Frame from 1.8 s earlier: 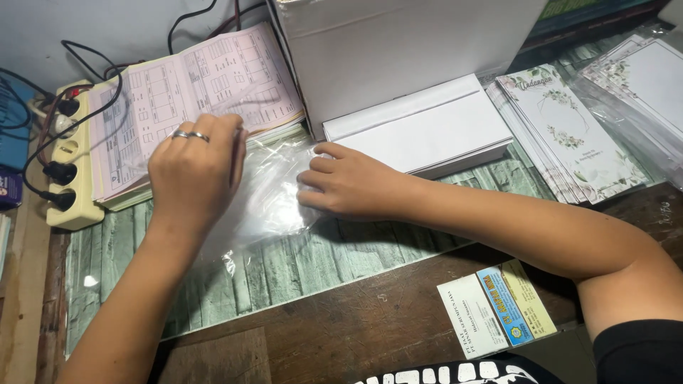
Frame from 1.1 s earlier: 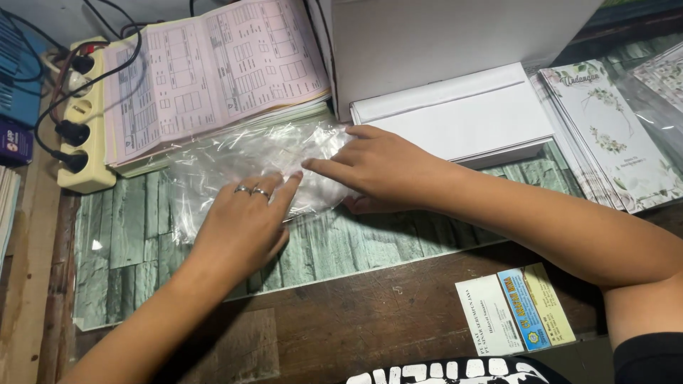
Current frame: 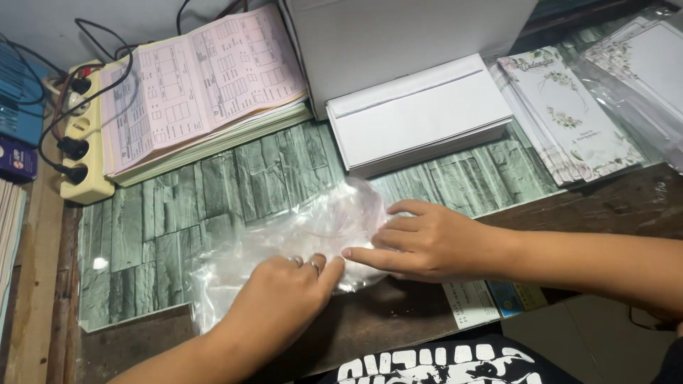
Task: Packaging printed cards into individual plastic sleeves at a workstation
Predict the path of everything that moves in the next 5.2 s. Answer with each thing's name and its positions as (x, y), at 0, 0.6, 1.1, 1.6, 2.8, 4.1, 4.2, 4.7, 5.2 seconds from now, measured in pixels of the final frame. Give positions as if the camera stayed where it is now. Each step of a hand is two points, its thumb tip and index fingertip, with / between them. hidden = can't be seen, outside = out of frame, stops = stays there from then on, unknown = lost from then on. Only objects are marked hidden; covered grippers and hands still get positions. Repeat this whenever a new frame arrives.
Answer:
bunch of clear plastic sleeves: (290, 254) (351, 225) (360, 222) (364, 224) (363, 228) stops
left hand: (312, 276)/(327, 264) (362, 294)/(358, 228) (324, 178)/(324, 171) (380, 227)/(388, 212) (399, 246)/(402, 214) (340, 182)/(322, 178) (340, 184)/(323, 178) (332, 178)/(327, 169) (360, 265)/(349, 147)
right hand: (377, 267)/(348, 253) (430, 222)/(399, 231) (435, 220)/(422, 221) (459, 283)/(430, 222) (427, 217)/(426, 206) (423, 227)/(431, 216) (422, 227)/(430, 216) (422, 226)/(428, 214) (424, 218)/(423, 208)

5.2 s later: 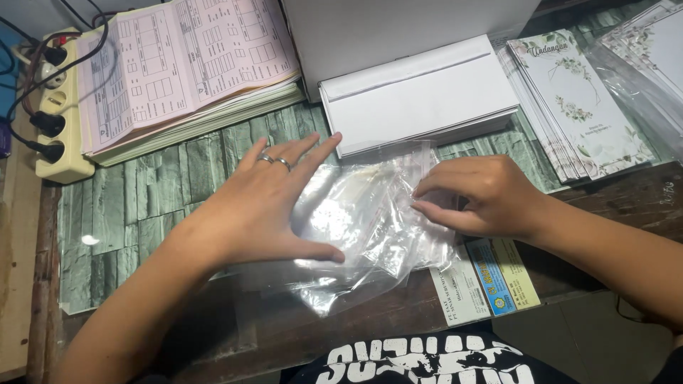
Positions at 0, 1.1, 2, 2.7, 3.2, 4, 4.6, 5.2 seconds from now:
left hand: (346, 261)/(340, 133) (376, 287)/(386, 217) (381, 283)/(387, 209) (387, 287)/(380, 195) (379, 287)/(371, 171) (381, 285)/(369, 179) stops
right hand: (417, 213)/(417, 202) (423, 239)/(400, 228) (404, 237)/(384, 215) (399, 246)/(403, 216) (394, 277)/(371, 191) stops

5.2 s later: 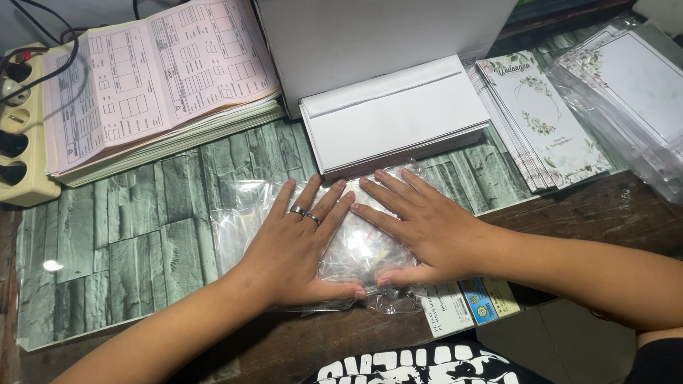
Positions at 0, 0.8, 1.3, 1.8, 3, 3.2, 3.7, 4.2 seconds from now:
left hand: (366, 297)/(351, 194) (365, 297)/(352, 195) (365, 297)/(353, 195) (361, 297)/(351, 195) (335, 305)/(340, 201) (356, 315)/(334, 201) (368, 280)/(359, 207) (365, 277)/(359, 207)

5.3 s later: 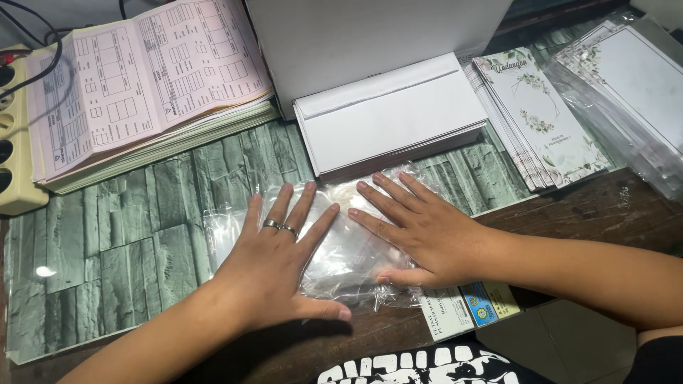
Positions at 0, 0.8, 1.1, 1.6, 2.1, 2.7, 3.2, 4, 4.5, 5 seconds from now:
bunch of clear plastic sleeves: (318, 243) (318, 244) (319, 246) (318, 247) (318, 248) (318, 251) (318, 250) (319, 265) (323, 275) (336, 264)
left hand: (353, 317)/(336, 204) (340, 267)/(318, 206) (341, 266)/(325, 188) (342, 265)/(329, 191) (342, 265)/(328, 191) (328, 244)/(322, 188) (335, 262)/(294, 198) (304, 232)/(297, 227) (308, 257)/(315, 245) (291, 252)/(320, 212)
right hand: (377, 282)/(348, 211) (376, 283)/(348, 212) (378, 284)/(350, 210) (378, 282)/(349, 209) (377, 282)/(348, 210) (376, 279)/(349, 210) (378, 280)/(349, 214) (381, 286)/(348, 222) (398, 304)/(347, 218) (397, 220)/(394, 134)

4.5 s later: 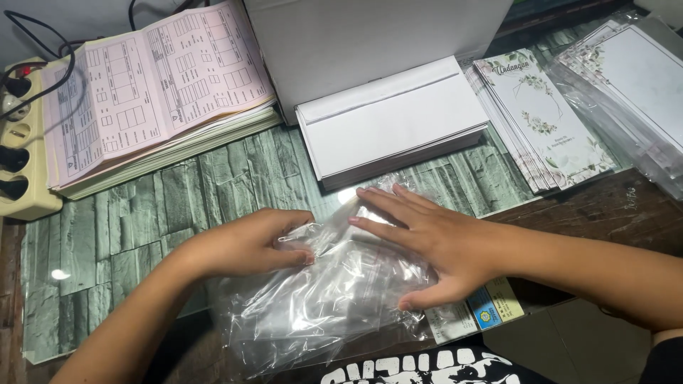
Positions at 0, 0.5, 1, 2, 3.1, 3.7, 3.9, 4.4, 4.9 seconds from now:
bunch of clear plastic sleeves: (326, 279) (339, 268) (341, 273) (329, 169) (353, 174) (355, 159) (340, 160) (379, 247) (362, 271)
left hand: (311, 261)/(318, 250) (294, 256)/(322, 217) (303, 264)/(303, 210) (266, 154)/(161, 87) (266, 172)/(267, 154) (234, 160)/(247, 128) (270, 187)/(236, 149) (149, 204)/(271, 191) (302, 247)/(331, 228)
right hand: (401, 308)/(349, 223) (398, 225)/(395, 139) (409, 225)/(394, 223) (438, 164)/(417, 139) (442, 147)/(433, 127) (462, 149)/(461, 128) (437, 192)/(427, 138) (458, 189)/(431, 166) (423, 223)/(403, 199)

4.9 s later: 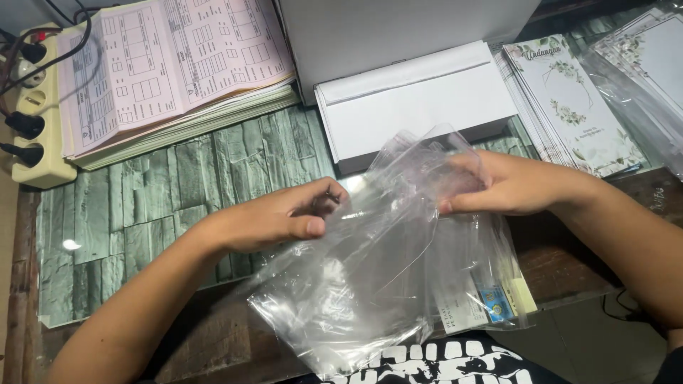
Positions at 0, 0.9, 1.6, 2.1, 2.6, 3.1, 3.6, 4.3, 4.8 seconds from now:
bunch of clear plastic sleeves: (379, 256) (295, 239) (240, 183) (234, 176) (233, 176) (230, 171) (225, 165) stops
left hand: (324, 226)/(348, 211) (255, 224)/(258, 214) (270, 149)/(258, 100) (293, 150)/(290, 110) (312, 151)/(311, 109) (338, 189)/(316, 116) (307, 181)/(307, 120) (321, 145)/(308, 116) (314, 137)/(309, 100)
right hand: (443, 211)/(422, 186) (357, 207)/(323, 158) (317, 121)/(316, 119) (348, 135)/(338, 100) (415, 145)/(411, 115) (397, 171)/(393, 153) (324, 188)/(296, 183) (315, 185)/(317, 183) (317, 188)/(308, 174)

